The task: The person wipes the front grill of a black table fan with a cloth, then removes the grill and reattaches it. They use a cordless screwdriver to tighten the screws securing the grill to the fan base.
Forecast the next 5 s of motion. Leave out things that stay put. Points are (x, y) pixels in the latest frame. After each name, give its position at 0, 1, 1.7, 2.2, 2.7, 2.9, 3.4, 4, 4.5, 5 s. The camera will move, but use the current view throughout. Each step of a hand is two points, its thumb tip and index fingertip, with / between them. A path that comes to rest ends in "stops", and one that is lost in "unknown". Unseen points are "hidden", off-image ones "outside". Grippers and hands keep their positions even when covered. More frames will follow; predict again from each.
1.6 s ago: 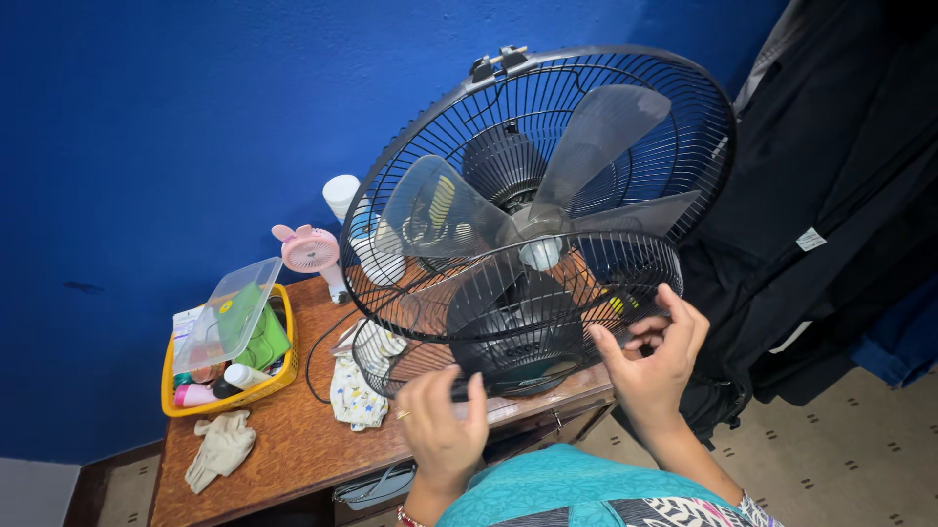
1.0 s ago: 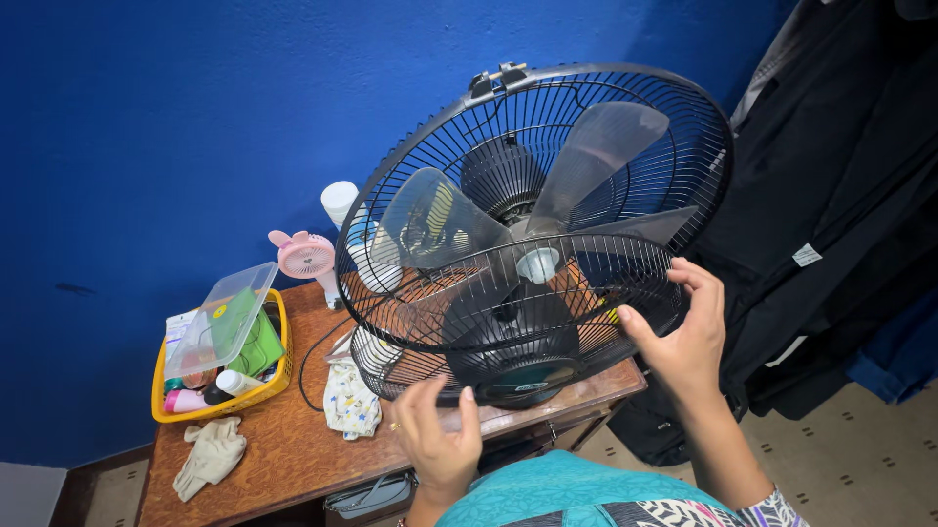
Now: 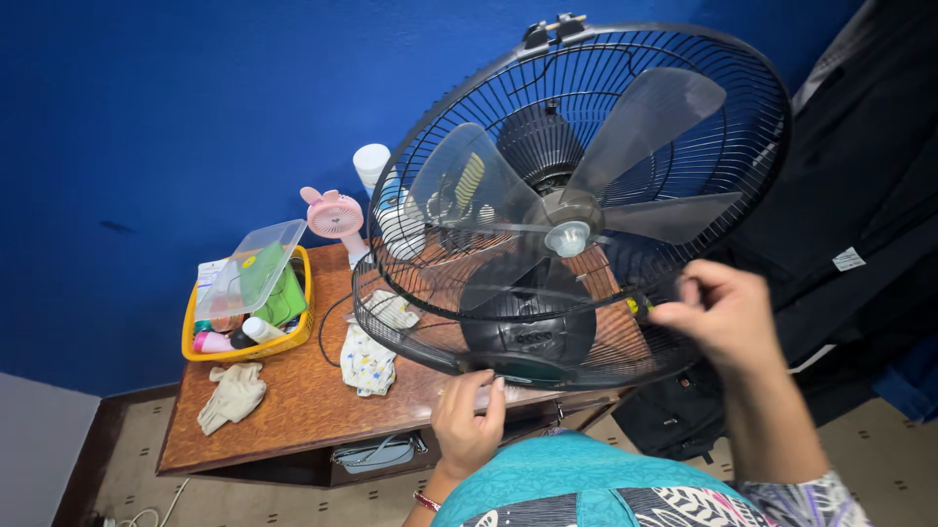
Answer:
black wire front fan grill: (525, 319) (572, 271) (543, 225) (538, 204) (532, 208) (536, 207) (540, 212) (551, 223) (553, 235) (559, 251)
left hand: (495, 382)/(486, 376) (491, 370)/(499, 354) (491, 353)/(503, 329) (497, 331)/(513, 309) (499, 331)/(518, 311) (502, 327)/(522, 314) (504, 331)/(525, 317) (509, 335)/(528, 320) (509, 340)/(530, 320) (528, 349)/(534, 334)
right hand: (655, 314)/(691, 311) (796, 239)/(785, 246) (650, 169)/(722, 100) (627, 159)/(700, 66) (616, 166)/(688, 61) (617, 166)/(691, 64) (621, 177)/(699, 75) (636, 199)/(723, 92) (641, 215)/(740, 102) (661, 233)/(765, 129)

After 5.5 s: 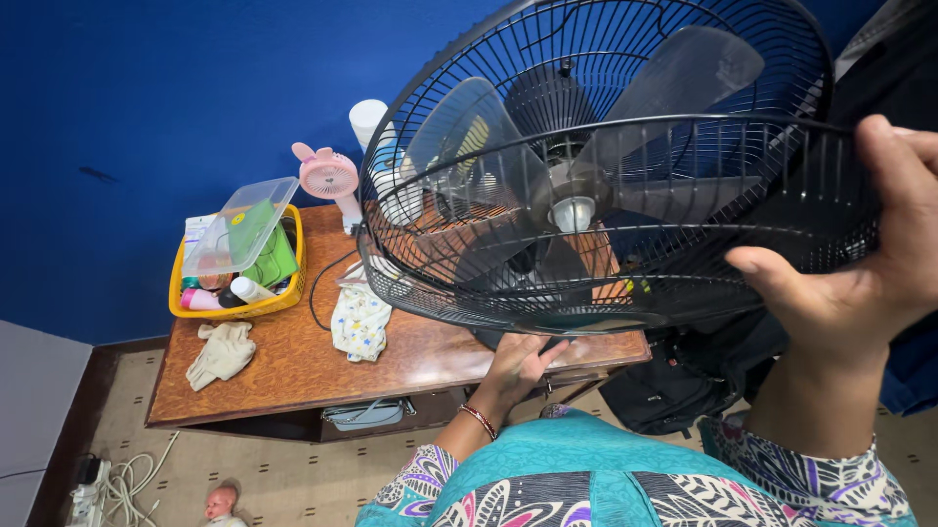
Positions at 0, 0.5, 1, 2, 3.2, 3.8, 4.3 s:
black wire front fan grill: (594, 252) (594, 222) (589, 208) (582, 198) (571, 189) (569, 206) (570, 207)
left hand: (537, 337)/(549, 316) (537, 327)/(545, 307) (534, 319)/(538, 297) (531, 315)/(542, 308) (509, 313)/(527, 292) (512, 316)/(526, 298) (509, 320)/(524, 303)
right hand: (714, 258)/(862, 146) (733, 219)/(871, 109) (714, 202)/(845, 85) (706, 183)/(818, 64) (691, 161)/(809, 31) (704, 149)/(820, 31) (758, 76)/outside

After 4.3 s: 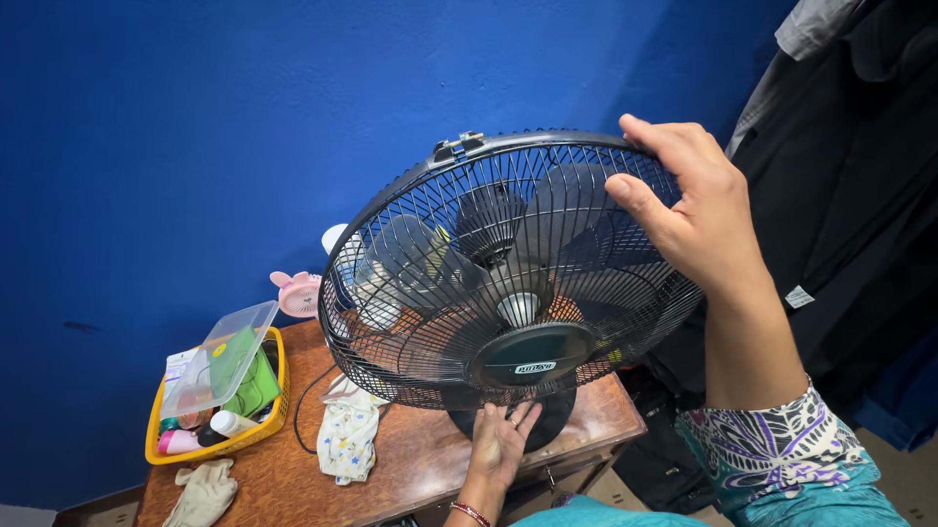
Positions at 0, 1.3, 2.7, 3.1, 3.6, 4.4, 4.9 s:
black wire front fan grill: (516, 290) (535, 286) (527, 287) stops
black table fan: (511, 287) (515, 278) (527, 274) stops
left hand: (488, 402)/(502, 384) (507, 389)/(500, 373) (503, 392)/(496, 374) (502, 390)/(498, 373) (501, 390)/(492, 373) (500, 390)/(490, 369) (492, 389)/(465, 365)
right hand: (609, 183)/(630, 122) (367, 269)/(370, 200) (510, 145)/(500, 124) (492, 179)/(475, 102) (478, 161)/(441, 144) (484, 259)/(433, 132) (506, 236)/(498, 120)

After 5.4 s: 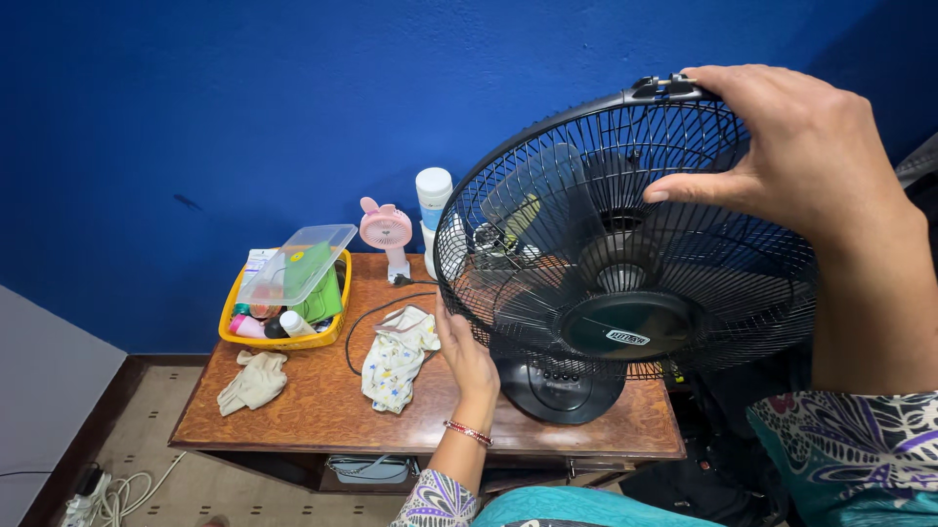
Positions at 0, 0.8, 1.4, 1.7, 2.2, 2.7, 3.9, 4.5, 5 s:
black wire front fan grill: (624, 258) (627, 258) (626, 254) (626, 255) (645, 259) (658, 271) (654, 267) (631, 273) (562, 225)
black table fan: (620, 253) (622, 254) (624, 254) (623, 255) (636, 254) (648, 262) (643, 260) (624, 265) (553, 213)
left hand: (457, 314)/(445, 289) (437, 283)/(451, 269) (449, 302)/(441, 260) (450, 295)/(438, 260) (487, 270)/(433, 236) (657, 221)/(597, 93) (651, 210)/(631, 94) (595, 183)/(589, 105) (470, 131)/(486, 109)
right hand: (656, 200)/(700, 77) (657, 200)/(703, 81) (654, 200)/(701, 84) (641, 205)/(695, 88) (644, 198)/(707, 80) (648, 202)/(724, 86) (807, 193)/(878, 161) (639, 165)/(636, 113) (589, 146)/(606, 112)

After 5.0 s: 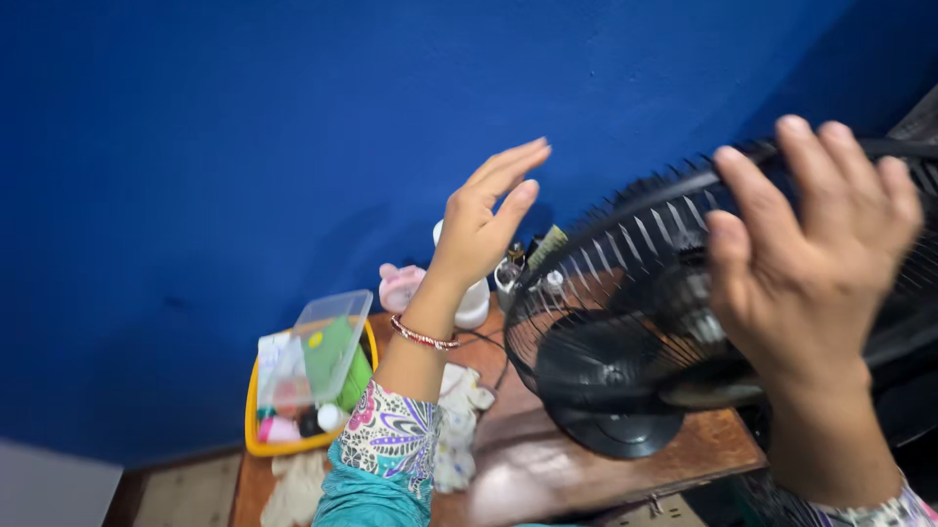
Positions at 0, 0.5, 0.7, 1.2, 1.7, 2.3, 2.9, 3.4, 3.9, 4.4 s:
black wire front fan grill: (703, 315) (712, 338) (727, 347) (681, 315) (674, 316) (669, 300) (695, 333) (749, 356) (789, 369) (806, 371)
black table fan: (686, 300) (681, 293) (697, 300) (668, 279) (667, 282) (661, 270) (675, 302) (719, 322) (765, 339) (782, 341)
black and orange screwdriver: hidden hidden hidden hidden hidden (543, 215) (538, 152) (600, 164) (680, 198) (690, 200)
left hand: (526, 192)/(538, 163) (550, 268)/(548, 260) (552, 263)/(551, 257) (549, 266)/(549, 260) (553, 271)/(540, 256) (554, 219)/(535, 207) (517, 143)/(509, 131) (551, 174)/(538, 132) (618, 202)/(611, 161) (625, 211)/(613, 166)
right hand: (726, 217)/(734, 168) (842, 264)/(860, 209) (872, 274)/(887, 235) (792, 228)/(815, 178) (777, 228)/(803, 176) (773, 217)/(799, 172) (777, 231)/(799, 177) (807, 233)/(902, 174) (801, 247)/outside (796, 253)/outside

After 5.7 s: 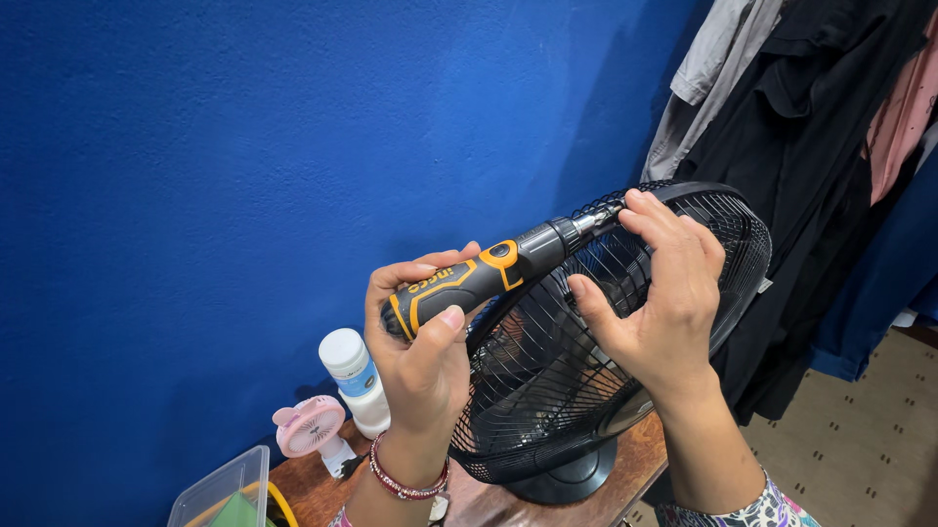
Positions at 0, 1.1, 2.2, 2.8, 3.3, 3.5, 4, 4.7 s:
black wire front fan grill: (608, 359) (596, 357) (620, 363) (624, 367) (629, 363) (626, 368) (753, 409) hidden
black table fan: (583, 344) (574, 340) (603, 347) (607, 351) (614, 348) (614, 349) (599, 350) (577, 363)
black and orange screwdriver: (494, 269) (492, 265) (504, 269) (510, 280) (511, 270) (494, 274) (483, 275) (476, 347)
left hand: (451, 313)/(424, 267) (441, 303)/(443, 255) (439, 301)/(442, 262) (466, 301)/(447, 277) (457, 302)/(448, 266) (449, 323)/(434, 268) (441, 310)/(434, 277) (428, 381)/(412, 342)
right hand: (574, 274)/(629, 216) (575, 275)/(622, 217) (590, 262)/(641, 191) (597, 263)/(645, 190) (603, 265)/(672, 182) (616, 276)/(651, 191) (593, 251)/(607, 193) (705, 346)/(697, 334)

